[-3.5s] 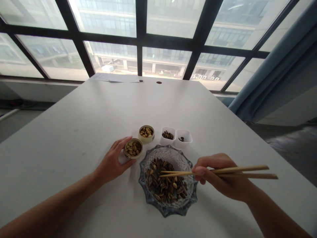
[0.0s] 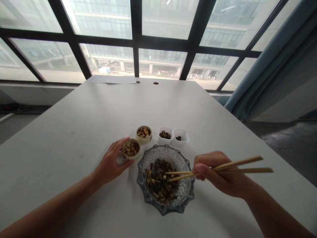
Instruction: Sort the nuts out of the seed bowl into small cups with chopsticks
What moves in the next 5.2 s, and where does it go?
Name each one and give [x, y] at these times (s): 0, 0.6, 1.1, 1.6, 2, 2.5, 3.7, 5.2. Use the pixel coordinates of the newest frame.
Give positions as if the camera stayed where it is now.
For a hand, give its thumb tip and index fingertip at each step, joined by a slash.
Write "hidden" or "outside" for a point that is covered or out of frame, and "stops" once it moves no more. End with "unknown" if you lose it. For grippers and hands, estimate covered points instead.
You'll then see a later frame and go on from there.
pair of wooden chopsticks: [218, 170] [204, 177] [208, 172] [211, 169] [206, 169] [202, 147] [202, 167] [227, 156]
right hand: [193, 165]/[203, 183] [182, 171]/[189, 186] [186, 163]/[195, 177] [187, 162]/[194, 174] [185, 162]/[190, 174] [201, 133]/[198, 145] [182, 162]/[186, 172] [209, 142]/[201, 148]

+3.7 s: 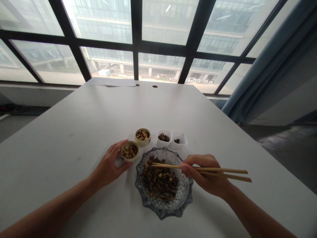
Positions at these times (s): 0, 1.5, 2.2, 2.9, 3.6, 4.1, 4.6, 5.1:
pair of wooden chopsticks: [200, 170] [224, 158] [198, 174] [196, 153] [200, 150] [218, 169] [221, 154] [218, 157]
small dark seed: hidden hidden hidden hidden [159, 152] [158, 147] [164, 141] hidden
right hand: [180, 164]/[184, 175] [206, 145]/[199, 151] [179, 169]/[181, 179] [195, 141]/[190, 153] [201, 136]/[197, 148] [200, 158]/[193, 166] [213, 140]/[202, 148] [207, 144]/[198, 152]

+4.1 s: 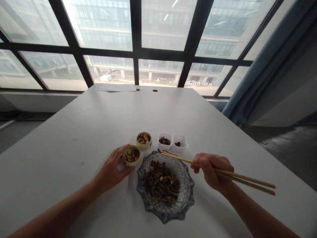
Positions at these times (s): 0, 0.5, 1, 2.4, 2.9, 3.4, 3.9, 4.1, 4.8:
pair of wooden chopsticks: [218, 171] [220, 157] [217, 159] [206, 166] [210, 162] [222, 164] [220, 168] [214, 169] [208, 165]
small dark seed: [159, 151] [165, 144] hidden hidden hidden hidden hidden hidden hidden
right hand: [200, 161]/[194, 169] [212, 143]/[202, 151] [207, 147]/[198, 154] [187, 159]/[191, 173] [190, 156]/[192, 170] [202, 156]/[205, 174] [197, 164]/[206, 182] [194, 164]/[202, 181] [193, 158]/[195, 172]

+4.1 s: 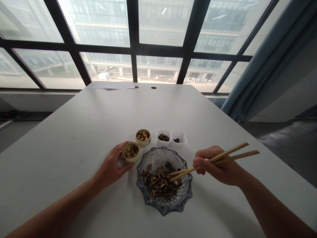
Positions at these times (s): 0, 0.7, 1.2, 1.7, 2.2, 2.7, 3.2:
pair of wooden chopsticks: [212, 163] [206, 159] [206, 162] [203, 162] [200, 162] [199, 164] [196, 157]
right hand: [192, 158]/[201, 175] [191, 153]/[193, 167] [190, 155]/[194, 170] [189, 157]/[192, 171] [191, 154]/[189, 168] [188, 155]/[187, 168] [198, 143]/[193, 155]

